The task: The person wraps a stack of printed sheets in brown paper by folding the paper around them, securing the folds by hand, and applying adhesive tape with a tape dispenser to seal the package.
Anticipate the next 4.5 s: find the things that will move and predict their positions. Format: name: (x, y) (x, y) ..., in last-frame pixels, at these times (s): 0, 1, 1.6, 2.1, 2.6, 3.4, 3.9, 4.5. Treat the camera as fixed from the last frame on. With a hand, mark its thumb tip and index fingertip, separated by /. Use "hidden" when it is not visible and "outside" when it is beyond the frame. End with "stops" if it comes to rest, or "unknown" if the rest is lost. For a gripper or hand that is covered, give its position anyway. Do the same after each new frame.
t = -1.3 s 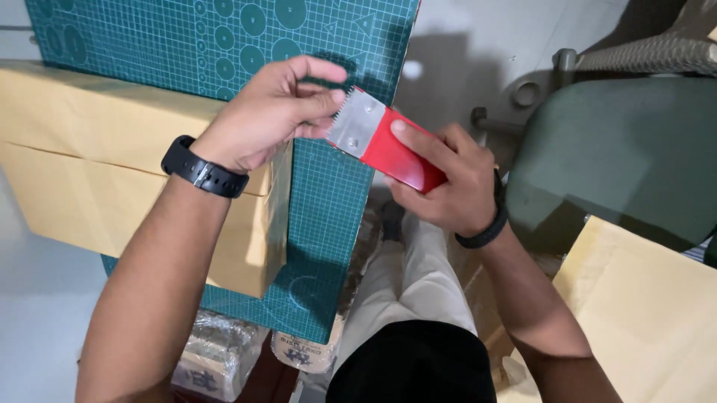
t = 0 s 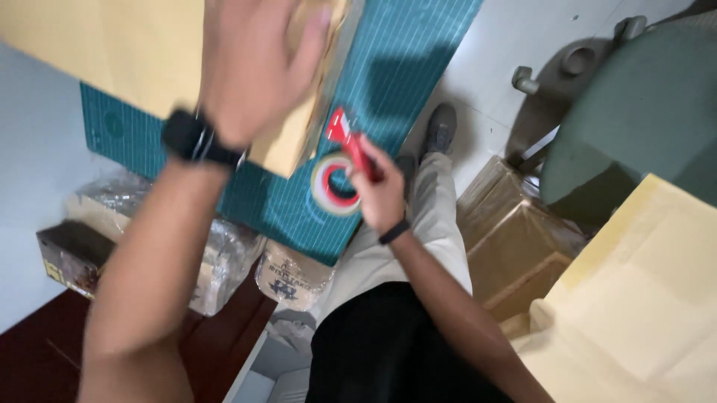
red tape dispenser: (342, 166) (405, 254) outside outside outside outside outside outside
brown paper-wrapped package: hidden (202, 85) (160, 12) (167, 3) (201, 41) outside outside outside
right hand: (346, 169)/(359, 137) (413, 243)/(420, 219) outside outside outside outside outside outside

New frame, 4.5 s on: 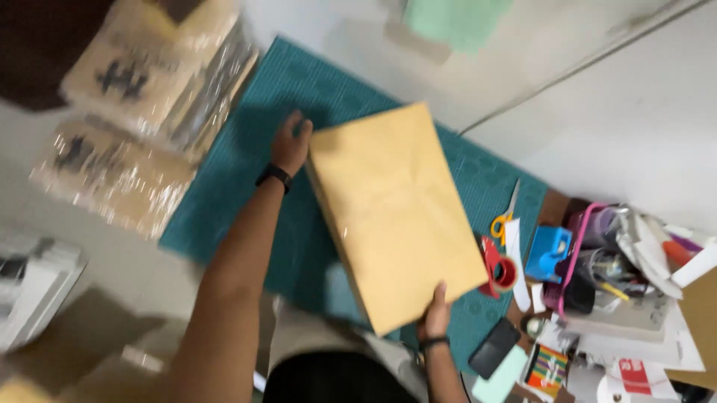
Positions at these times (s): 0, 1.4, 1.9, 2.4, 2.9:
red tape dispenser: (497, 269) (505, 255) (527, 292) (433, 298) (360, 247)
brown paper-wrapped package: (398, 218) (369, 241) stops
left hand: (310, 124)/(302, 123) (408, 241)/(401, 210) (491, 317)/(500, 289) (407, 287)/(407, 282) (265, 210)/(273, 199)
right hand: (443, 278)/(446, 275) (486, 260)/(505, 254) (488, 313)/(497, 306) (428, 311)/(431, 293) (379, 265)/(358, 230)

